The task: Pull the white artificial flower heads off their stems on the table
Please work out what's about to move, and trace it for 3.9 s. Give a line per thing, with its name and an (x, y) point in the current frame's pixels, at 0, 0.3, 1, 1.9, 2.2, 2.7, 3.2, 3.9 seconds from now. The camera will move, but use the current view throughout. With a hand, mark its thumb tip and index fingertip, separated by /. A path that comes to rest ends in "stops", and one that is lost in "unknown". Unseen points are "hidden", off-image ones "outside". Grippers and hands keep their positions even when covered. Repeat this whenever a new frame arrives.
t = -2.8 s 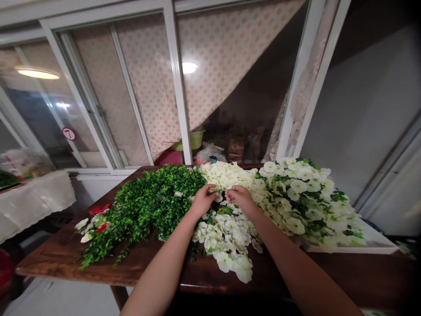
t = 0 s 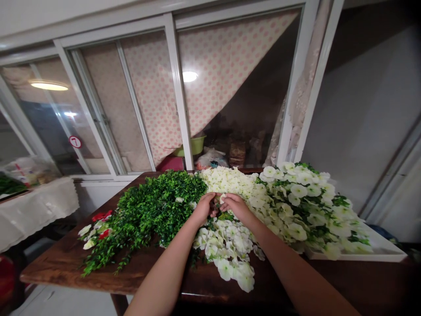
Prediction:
left hand: (216, 194)/(221, 195) (216, 196)/(220, 196) (222, 196)/(222, 207) (219, 195)/(218, 201) (217, 196)/(214, 203) stops

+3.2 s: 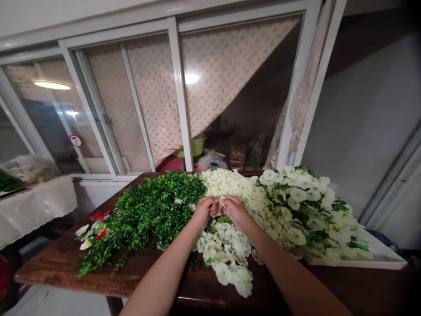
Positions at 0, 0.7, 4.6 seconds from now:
left hand: (217, 200)/(213, 207) (218, 200)/(213, 207) (221, 200)/(221, 207)

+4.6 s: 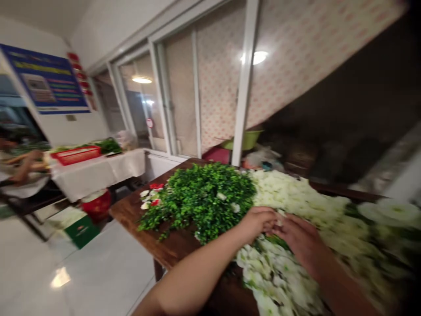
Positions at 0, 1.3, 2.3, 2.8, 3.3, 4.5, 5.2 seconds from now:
white artificial flower bud: (280, 215) (357, 204) outside outside outside stops
left hand: (281, 213)/(279, 222) (282, 208)/(279, 207) (275, 210)/(276, 211) (273, 212)/(275, 213) (273, 213)/(276, 214) (264, 222)/(264, 217) (267, 210)/(268, 211)

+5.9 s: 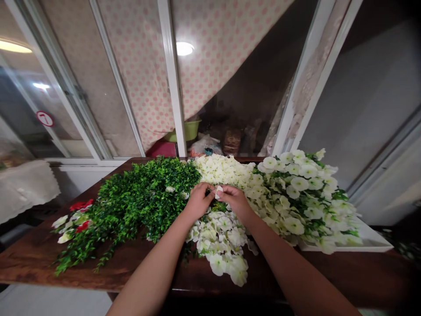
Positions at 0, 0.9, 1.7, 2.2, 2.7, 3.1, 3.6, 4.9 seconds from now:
left hand: (215, 193)/(215, 192) (205, 200)/(206, 200) (212, 186)/(209, 188) (211, 186)/(209, 186) (211, 187)/(206, 185) (206, 190)/(208, 187) (211, 190)/(210, 195) (215, 188)/(210, 199)
right hand: (218, 193)/(217, 194) (224, 189)/(224, 186) (221, 189)/(220, 191) (217, 193)/(217, 196) unknown

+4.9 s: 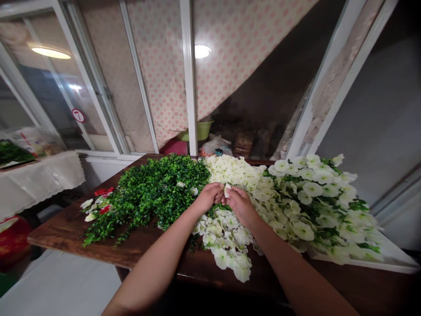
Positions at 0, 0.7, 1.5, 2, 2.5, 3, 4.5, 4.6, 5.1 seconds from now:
right hand: (227, 189)/(226, 193) (227, 190)/(226, 194) (226, 190)/(226, 194) (228, 190)/(226, 193) (228, 190)/(227, 195) (228, 190)/(229, 194) (285, 154)/(269, 154) (266, 159)/(256, 160) (232, 197)/(226, 191)

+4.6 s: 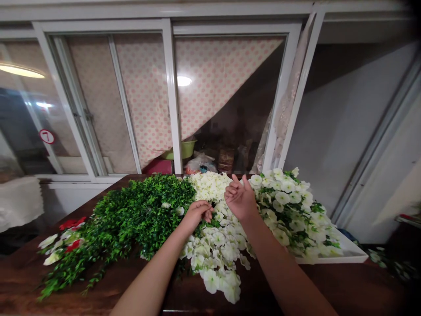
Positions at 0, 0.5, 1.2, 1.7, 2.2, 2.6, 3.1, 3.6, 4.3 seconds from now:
left hand: (212, 206)/(212, 210) (205, 206)/(205, 209) (204, 216)/(206, 214) (204, 216)/(204, 211) (202, 207)/(200, 205) (198, 197)/(196, 198) (202, 207)/(200, 210) (205, 204)/(201, 212) (209, 204)/(207, 204)
right hand: (243, 175)/(235, 176) (218, 213)/(213, 208) (217, 210)/(216, 208) (216, 204)/(217, 209) (217, 206)/(218, 207) (208, 216)/(201, 210) (211, 217)/(204, 218) (214, 206)/(212, 202) (210, 205)/(212, 206)

